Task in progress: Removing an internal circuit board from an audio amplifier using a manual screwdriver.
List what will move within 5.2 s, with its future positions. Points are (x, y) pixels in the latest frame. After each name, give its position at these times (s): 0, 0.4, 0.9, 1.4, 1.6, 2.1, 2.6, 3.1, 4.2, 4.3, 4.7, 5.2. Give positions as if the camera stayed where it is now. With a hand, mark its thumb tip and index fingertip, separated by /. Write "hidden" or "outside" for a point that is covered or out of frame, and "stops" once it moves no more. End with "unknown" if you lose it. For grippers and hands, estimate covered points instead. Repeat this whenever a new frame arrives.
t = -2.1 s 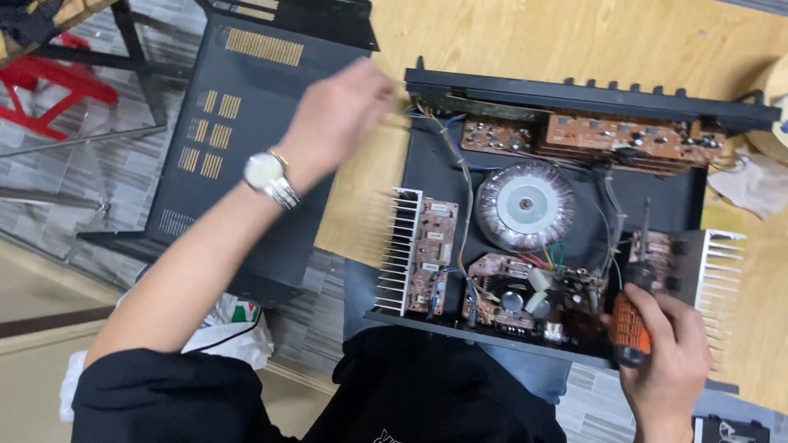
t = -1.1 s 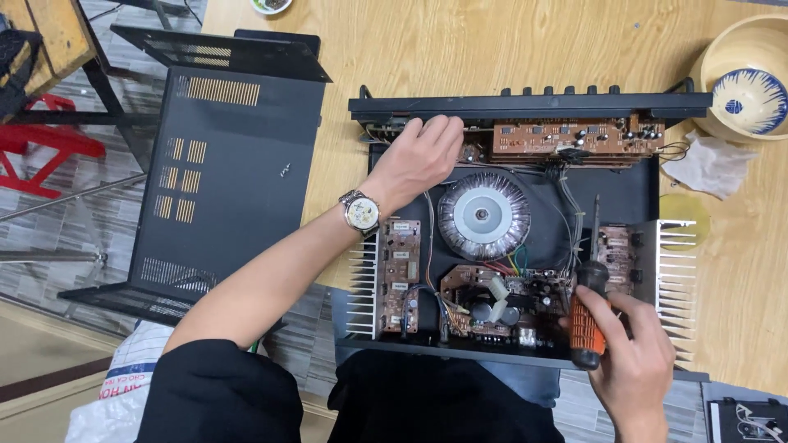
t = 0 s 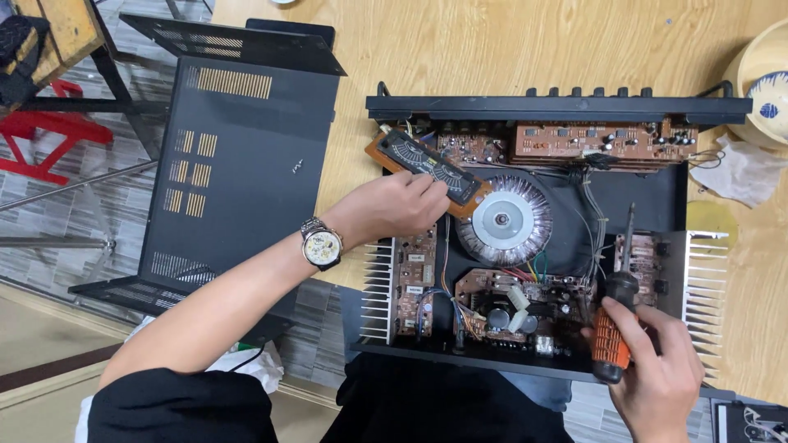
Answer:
orange and black screwdriver: (618, 300) (617, 302) (708, 312) (787, 322) (767, 299) (759, 297) (691, 223) stops
orange circuit board with meter display: (427, 170) (432, 173) (427, 171) (427, 171) (427, 171) (427, 171) (417, 161) (412, 151) (415, 160) (416, 161) (410, 155) (417, 164)
left hand: (433, 191)/(425, 199) (425, 187)/(436, 183) (374, 135)/(370, 123) (309, 248)/(304, 227) (341, 284)/(335, 257) (357, 193)/(359, 180) (389, 153)/(396, 158) (389, 160)/(397, 154) stops

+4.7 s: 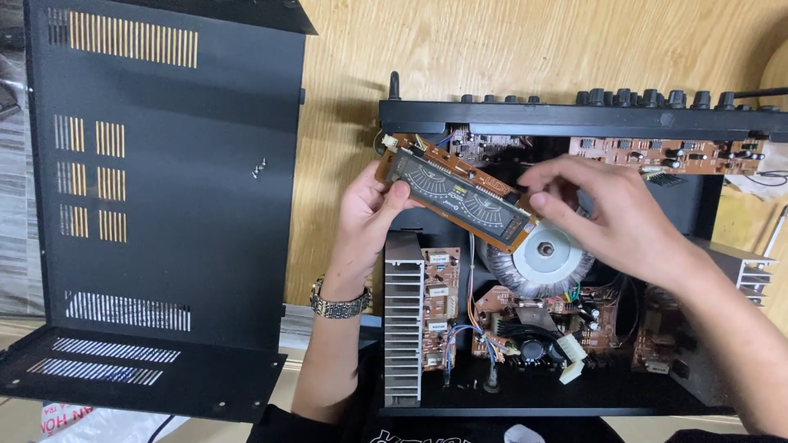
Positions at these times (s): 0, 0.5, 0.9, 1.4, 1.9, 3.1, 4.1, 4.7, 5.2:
orange circuit board with meter display: (457, 194) (461, 198) (462, 199) (456, 206) (451, 211) (462, 212) (476, 206) stops
left hand: (410, 188)/(413, 165) (408, 189)/(414, 164) (410, 188)/(417, 164) (402, 188)/(406, 168) (397, 187)/(397, 161) (397, 189)/(402, 166) (415, 198)/(420, 179) (409, 195)/(416, 174) (385, 186)/(409, 179)
right hand: (538, 203)/(529, 185) (525, 230)/(532, 209) (525, 232)/(537, 214) (529, 252)/(524, 228) (558, 239)/(556, 220) (542, 246)/(539, 217) (538, 242)/(546, 214) (553, 227)/(544, 210) (506, 261)/(545, 189)

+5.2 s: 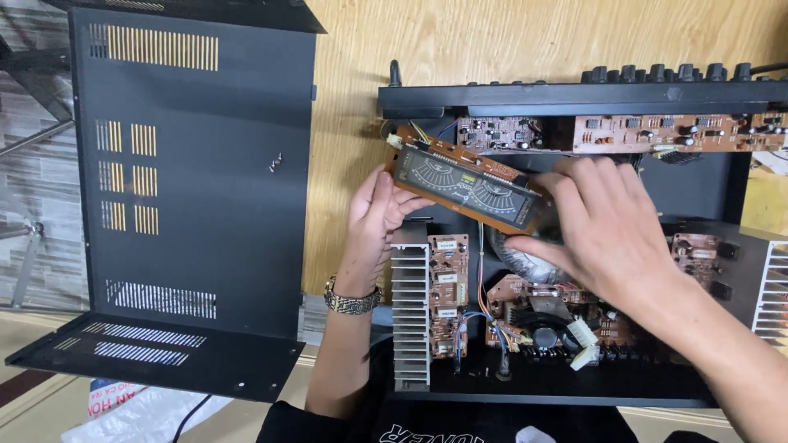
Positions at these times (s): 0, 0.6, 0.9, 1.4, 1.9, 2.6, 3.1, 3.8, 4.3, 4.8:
left hand: (387, 174)/(411, 168) (387, 175)/(413, 166) (387, 175)/(416, 169) (391, 182)/(401, 159) (402, 182)/(413, 165) (401, 181)/(417, 163) (403, 181)/(418, 165) (402, 182)/(406, 157) (389, 183)/(403, 164) (398, 178)/(407, 164)
right hand: (507, 247)/(544, 173) (507, 228)/(548, 181) (509, 227)/(549, 180) (511, 232)/(549, 178) (504, 245)/(545, 155) (504, 238)/(538, 173) (505, 238)/(539, 176) (504, 238)/(538, 173) (519, 224)/(549, 161) (536, 215)/(548, 162)

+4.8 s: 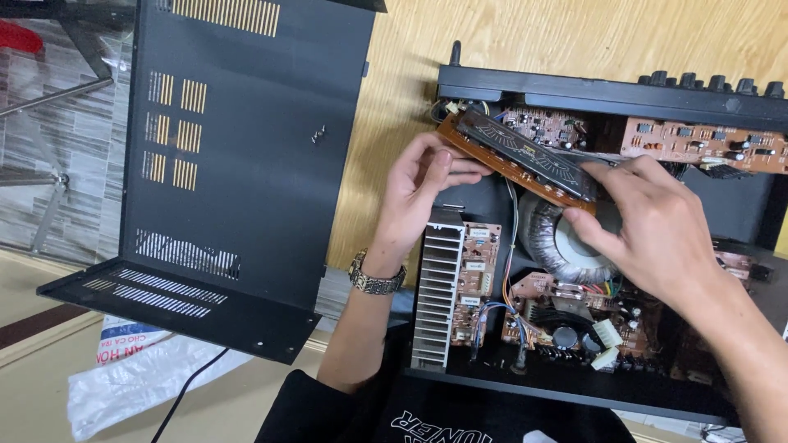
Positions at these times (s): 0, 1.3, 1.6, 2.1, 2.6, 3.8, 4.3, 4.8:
left hand: (448, 156)/(458, 144) (447, 150)/(463, 141) (446, 150)/(463, 141) (445, 133)/(448, 110) (431, 124)/(438, 122) (416, 163)/(417, 152) (424, 157)/(421, 136) (422, 163)/(420, 150)
right hand: (576, 212)/(595, 161) (555, 225)/(590, 150) (555, 226)/(591, 150) (553, 225)/(588, 150) (554, 227)/(588, 152) (561, 226)/(592, 153) stops

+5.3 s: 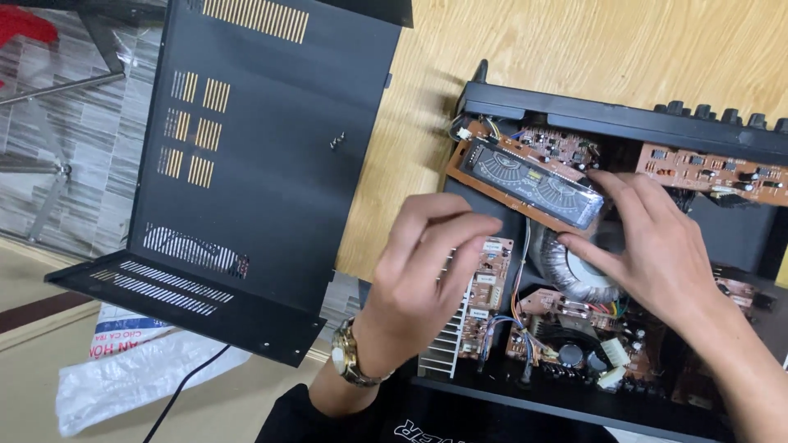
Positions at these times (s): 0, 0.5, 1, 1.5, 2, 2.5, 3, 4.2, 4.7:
left hand: (485, 237)/(491, 221) (444, 167)/(441, 148) (466, 139)/(469, 131) (468, 139)/(474, 137) (454, 126)/(461, 122) (462, 135)/(463, 133) (464, 135)/(467, 132) (460, 134)/(464, 124) (461, 133)/(465, 125)
right hand: (568, 242)/(601, 171) (568, 240)/(601, 171) (566, 238)/(600, 169) (565, 237)/(598, 169) (567, 237)/(600, 170) (570, 238)/(600, 169) (543, 248)/(595, 160) (543, 229)/(578, 165) (544, 227)/(578, 166)

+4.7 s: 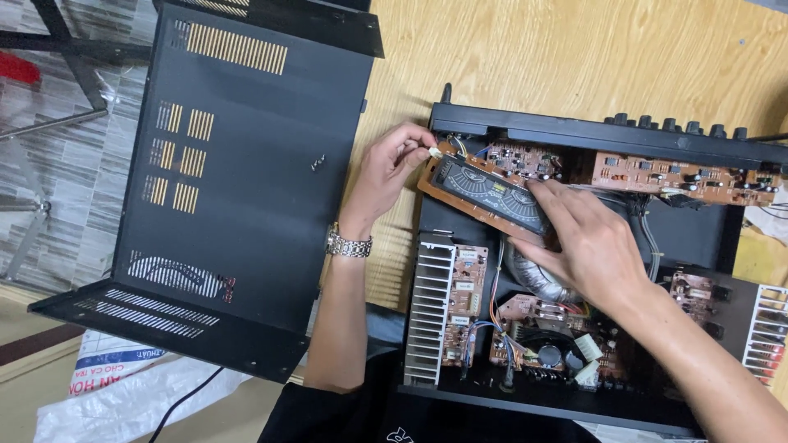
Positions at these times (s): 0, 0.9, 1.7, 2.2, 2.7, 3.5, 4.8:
orange circuit board with meter display: (489, 194) (491, 196) (490, 197) (508, 200) (530, 213) (518, 203) (510, 232)
left hand: (434, 154)/(436, 147) (434, 155)/(436, 148) (432, 153)/(435, 145) (425, 158)/(433, 149) (441, 171)/(442, 145) (491, 177)/(473, 166) (500, 169)/(490, 169)
right hand: (515, 236)/(540, 180) (515, 237)/(541, 180) (513, 242)/(542, 184) (532, 243)/(557, 185) (562, 248)/(570, 196) (580, 245)/(553, 211) (504, 158)/(488, 149)

